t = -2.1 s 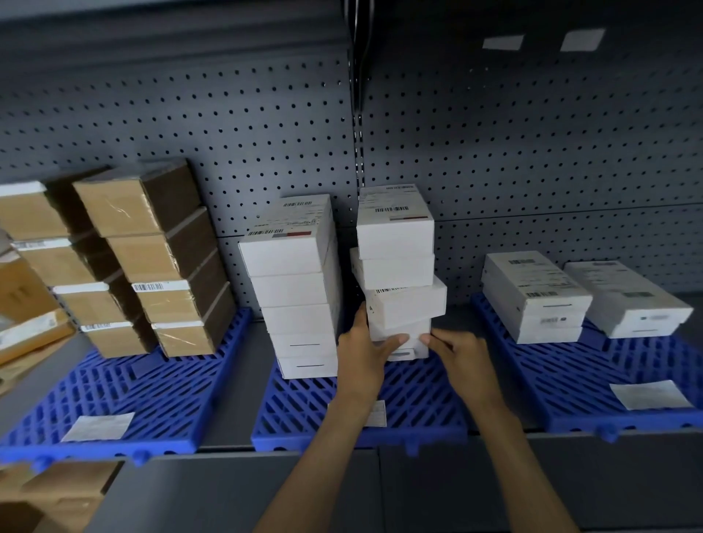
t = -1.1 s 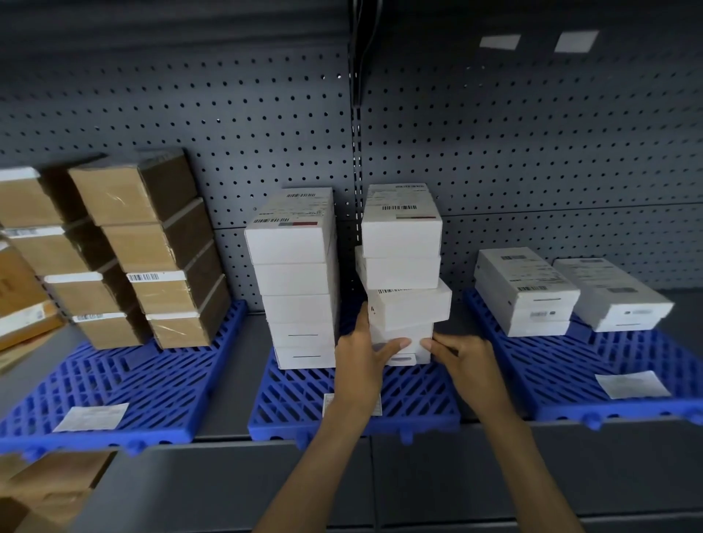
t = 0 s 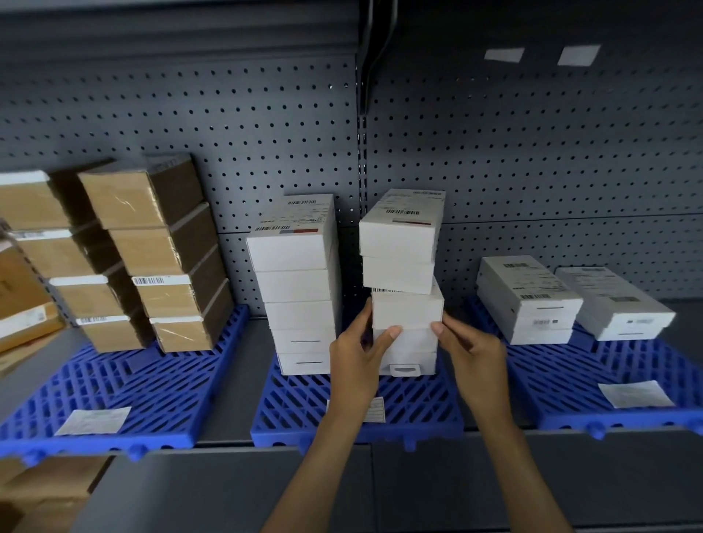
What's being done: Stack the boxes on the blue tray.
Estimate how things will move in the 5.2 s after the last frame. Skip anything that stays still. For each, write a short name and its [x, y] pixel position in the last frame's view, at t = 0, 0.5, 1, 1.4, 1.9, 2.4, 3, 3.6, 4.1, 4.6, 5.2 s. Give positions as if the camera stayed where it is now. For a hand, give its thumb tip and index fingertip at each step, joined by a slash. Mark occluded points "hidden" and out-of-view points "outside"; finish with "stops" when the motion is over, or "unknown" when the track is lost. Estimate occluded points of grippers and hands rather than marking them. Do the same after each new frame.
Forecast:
left hand: [398, 327]/[376, 297] [397, 325]/[376, 296] [405, 348]/[386, 335] [405, 348]/[386, 336] [401, 289]/[363, 261] [396, 297]/[378, 280] [395, 291]/[363, 267] [390, 264]/[370, 248] [390, 271]/[367, 252] [401, 338]/[383, 314] [397, 344]/[382, 323]
right hand: [437, 327]/[438, 307] [438, 326]/[439, 313] [430, 355]/[432, 333] [431, 355]/[429, 343] [426, 293]/[437, 263] [435, 295]/[439, 272] [441, 289]/[444, 266] [446, 261]/[444, 243] [443, 270]/[445, 249] [431, 338]/[434, 312] [428, 348]/[430, 323]

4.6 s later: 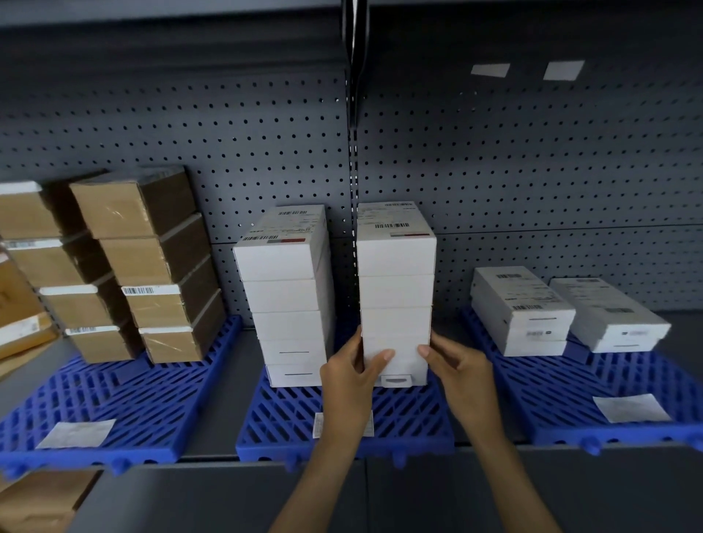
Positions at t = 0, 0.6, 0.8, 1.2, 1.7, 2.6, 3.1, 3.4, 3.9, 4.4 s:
brown cardboard box: [149, 257] [149, 257] [149, 257] [149, 257] [149, 257] [149, 257] [156, 265] [153, 269] [148, 273] [149, 274]
brown cardboard box: [166, 303] [166, 303] [166, 303] [166, 303] [166, 303] [157, 304] [161, 309] [157, 315] [150, 320] [147, 322]
brown cardboard box: [179, 342] [179, 342] [179, 342] [179, 342] [179, 342] [166, 345] [163, 349] [157, 356] [141, 362] [135, 363]
left hand: [390, 349]/[373, 324] [387, 355]/[372, 334] [385, 357]/[372, 337] [390, 361]/[367, 330] [259, 399]/[260, 394] [155, 324]/[148, 296] [156, 326]/[155, 307] [149, 335]/[150, 316] [139, 342]/[145, 318] [135, 348]/[140, 314]
right hand: [421, 350]/[424, 323] [419, 360]/[420, 334] [419, 361]/[420, 335] [423, 371]/[425, 351] [331, 403]/[331, 388] [169, 319]/[180, 297] [166, 329]/[179, 308] [169, 336]/[178, 314] [166, 343]/[181, 318] [164, 348]/[176, 322]

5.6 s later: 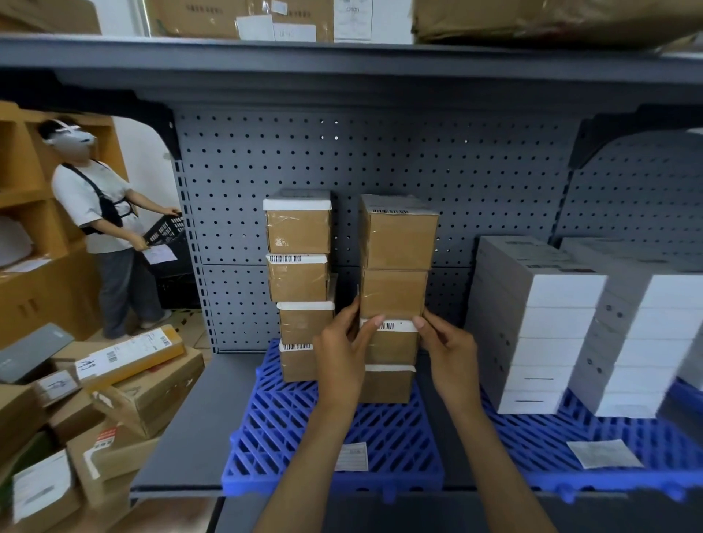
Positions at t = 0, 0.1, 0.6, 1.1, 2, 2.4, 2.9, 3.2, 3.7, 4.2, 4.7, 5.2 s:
brown box with white label: [299, 278] [299, 278] [299, 278] [299, 278] [299, 278] [299, 278] [299, 278] [299, 278] [299, 278] [298, 279] [293, 292] [289, 294]
brown box with white label: [304, 322] [304, 322] [304, 322] [304, 322] [304, 322] [304, 322] [304, 322] [304, 322] [304, 322] [305, 324] [300, 341] [298, 345]
brown box with white label: [299, 363] [299, 363] [299, 363] [299, 363] [299, 363] [299, 363] [299, 363] [299, 363] [299, 363] [306, 364] [302, 384] [302, 389]
left hand: [383, 317]/[365, 295] [381, 316]/[363, 295] [382, 277]/[350, 255] [379, 266]/[364, 251] [377, 271]/[363, 256] [376, 351]/[358, 324] [372, 369]/[364, 338] [331, 378]/[323, 363] [301, 357]/[284, 333] [316, 344]/[297, 329] [311, 359]/[288, 350] [305, 364]/[282, 349]
right hand: [418, 319]/[416, 304] [418, 319]/[416, 303] [427, 286]/[435, 260] [427, 269]/[429, 253] [428, 276]/[426, 262] [422, 350]/[421, 332] [411, 371]/[413, 348] [411, 388]/[405, 377] [297, 375]/[336, 342] [305, 356]/[325, 332] [313, 372]/[320, 346] [323, 369]/[323, 362]

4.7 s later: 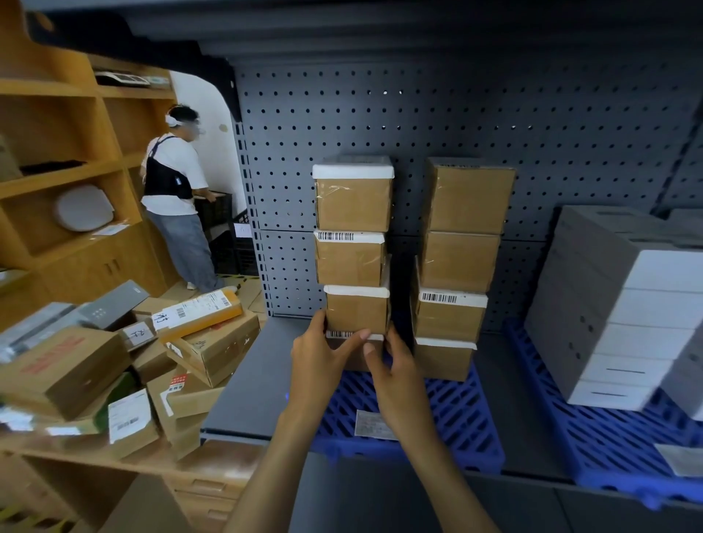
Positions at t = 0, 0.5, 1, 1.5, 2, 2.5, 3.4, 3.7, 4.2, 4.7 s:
left hand: [367, 328]/[343, 317] [361, 332]/[337, 316] [362, 331]/[334, 315] [354, 318]/[306, 281] [346, 279]/[333, 260] [350, 281]/[331, 258] [353, 281]/[337, 258] [340, 245]/[306, 220] [338, 231]/[327, 211] [338, 232]/[320, 213]
right hand: [369, 341]/[376, 315] [378, 338]/[378, 331] [379, 336]/[376, 330] [378, 329]/[400, 298] [377, 285]/[374, 269] [379, 284]/[376, 268] [384, 288]/[390, 269] [387, 255]/[406, 229] [384, 236]/[394, 215] [383, 240]/[395, 216]

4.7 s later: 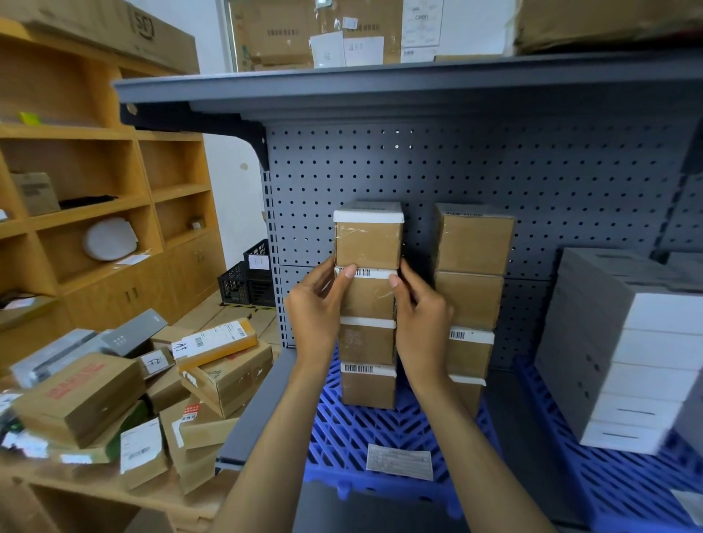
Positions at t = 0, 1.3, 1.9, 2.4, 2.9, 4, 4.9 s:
brown box with white label: [368, 238] [390, 240] hidden hidden hidden hidden hidden
brown box with white label: [367, 292] [394, 297] hidden hidden hidden hidden hidden
left hand: [353, 271]/[338, 254] [553, 498]/[547, 473] outside outside outside outside outside
right hand: [395, 279]/[406, 258] [634, 525]/[638, 495] outside outside outside outside outside

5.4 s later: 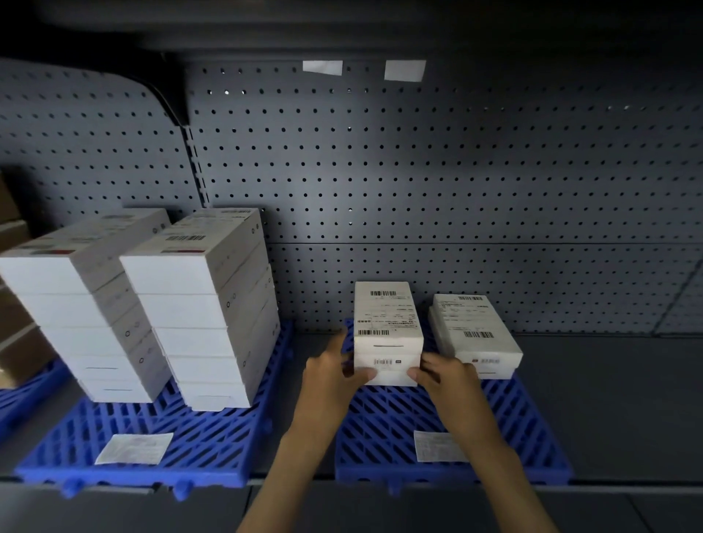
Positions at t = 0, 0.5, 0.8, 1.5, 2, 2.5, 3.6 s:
small white labeled box: [388, 374] [388, 374] [390, 374] [389, 380] [371, 380] stops
left hand: [372, 370]/[354, 326] [370, 370]/[362, 365] [371, 370]/[363, 365] [375, 380]/[356, 382] [485, 366]/[483, 333] [489, 361]/[473, 318] [495, 388]/[473, 336]
right hand: [410, 371]/[405, 362] [412, 372]/[412, 380] [414, 375]/[414, 384] [417, 383]/[424, 393] [521, 359]/[519, 342] [501, 370]/[501, 331] [506, 396]/[510, 349]

